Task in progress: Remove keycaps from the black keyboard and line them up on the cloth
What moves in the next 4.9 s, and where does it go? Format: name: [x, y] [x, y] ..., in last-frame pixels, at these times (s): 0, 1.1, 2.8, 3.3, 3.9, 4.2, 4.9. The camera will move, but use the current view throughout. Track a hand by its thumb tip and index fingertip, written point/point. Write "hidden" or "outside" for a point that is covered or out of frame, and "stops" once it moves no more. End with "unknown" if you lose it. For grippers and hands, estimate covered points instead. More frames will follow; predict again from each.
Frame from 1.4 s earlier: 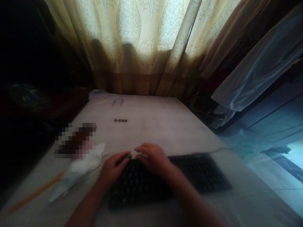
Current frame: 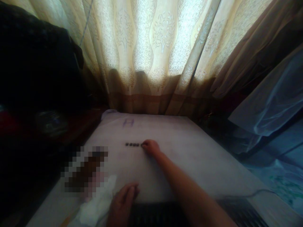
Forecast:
thin-framed eyeglasses: hidden hidden [194, 194] [157, 182] [130, 217] [54, 199] [62, 213]
right hand: [143, 145]/[142, 144] [150, 147]/[147, 144] [245, 198]/[243, 198] [186, 186]/[179, 181] outside outside/[170, 215] [200, 197]/[187, 188]

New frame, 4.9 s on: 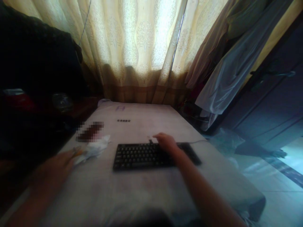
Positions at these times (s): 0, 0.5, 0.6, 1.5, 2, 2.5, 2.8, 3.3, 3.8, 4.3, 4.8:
black keyboard: [156, 156] [156, 156] [156, 156] [156, 156] [156, 156] [156, 156] [156, 156] [156, 156] [154, 157] [149, 149] [146, 150]
wire keycap puller: [151, 141] [151, 139] [152, 135] [151, 136] [148, 138] [144, 143] [143, 141] [143, 138] [141, 139] [136, 131] [135, 132]
thin-framed eyeglasses: [76, 153] [69, 160] stops
left hand: [77, 159]/[78, 156] [115, 142]/[116, 138] [118, 140]/[118, 138] [123, 136]/[124, 140] [123, 136]/[125, 139] [124, 136]/[125, 139] [124, 136]/[126, 139] [127, 144]/[128, 141] [121, 176]/[128, 146] [118, 161]/[122, 140] [126, 137]/[127, 139]
right hand: [158, 139]/[153, 137] [153, 139]/[151, 140] [153, 136]/[151, 137] [145, 139]/[144, 140] [143, 141]/[142, 143] [142, 143]/[140, 146] [141, 144]/[140, 146] [141, 143]/[141, 144] [140, 143]/[140, 143] [135, 135]/[136, 136] [134, 136]/[134, 137]

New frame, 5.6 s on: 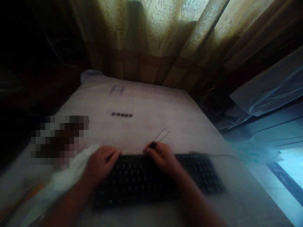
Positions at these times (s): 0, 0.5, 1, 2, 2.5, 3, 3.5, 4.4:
wire keycap puller: [153, 144] [147, 139] [148, 134] [156, 139] [163, 140] stops
black keycap: hidden [137, 152] [135, 146] [129, 148] [133, 148] [133, 147] [141, 116] [135, 115]
left hand: [119, 151]/[119, 154] [132, 157]/[132, 149] [131, 151]/[133, 150] [128, 149]/[128, 146] [130, 148]/[130, 147] [129, 146]/[130, 145] [117, 144]/[118, 141] [117, 144]/[119, 142]
right hand: [147, 148]/[145, 153] [138, 145]/[135, 148] [139, 140]/[135, 144] [160, 139]/[156, 141] [136, 152]/[130, 146] [135, 150]/[130, 146] [143, 116]/[141, 115] [136, 116]/[135, 116]

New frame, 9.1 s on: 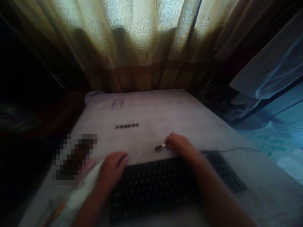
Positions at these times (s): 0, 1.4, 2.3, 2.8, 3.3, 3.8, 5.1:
wire keycap puller: [159, 148] [167, 136] [159, 149] [153, 156] [155, 157] [160, 154] [147, 141]
left hand: [125, 157]/[127, 155] [126, 154]/[127, 154] [126, 155]/[127, 155] [126, 155]/[127, 155] [126, 155]/[127, 155] [126, 155]/[127, 155] [136, 161]/[135, 153]
right hand: [168, 144]/[166, 145] [159, 143]/[159, 145] [157, 158]/[154, 157] [153, 162]/[151, 161] [154, 163]/[153, 163] [156, 160]/[155, 163] [140, 148]/[140, 153]

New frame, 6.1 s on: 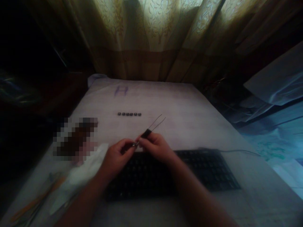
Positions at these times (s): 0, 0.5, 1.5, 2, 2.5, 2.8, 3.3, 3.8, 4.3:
wire keycap puller: [146, 134] [164, 135] [160, 140] [158, 143] stops
black keycap: [134, 144] [134, 144] [135, 144] [150, 122] [148, 115] [145, 115] stops
left hand: [135, 148]/[136, 144] [134, 147]/[135, 144] [134, 147]/[137, 142] [124, 139]/[126, 136] stops
right hand: [139, 140]/[137, 143] [165, 141]/[167, 144] [137, 146]/[133, 144] [153, 124]/[150, 122] [149, 115]/[147, 115] [146, 115]/[145, 115] stops

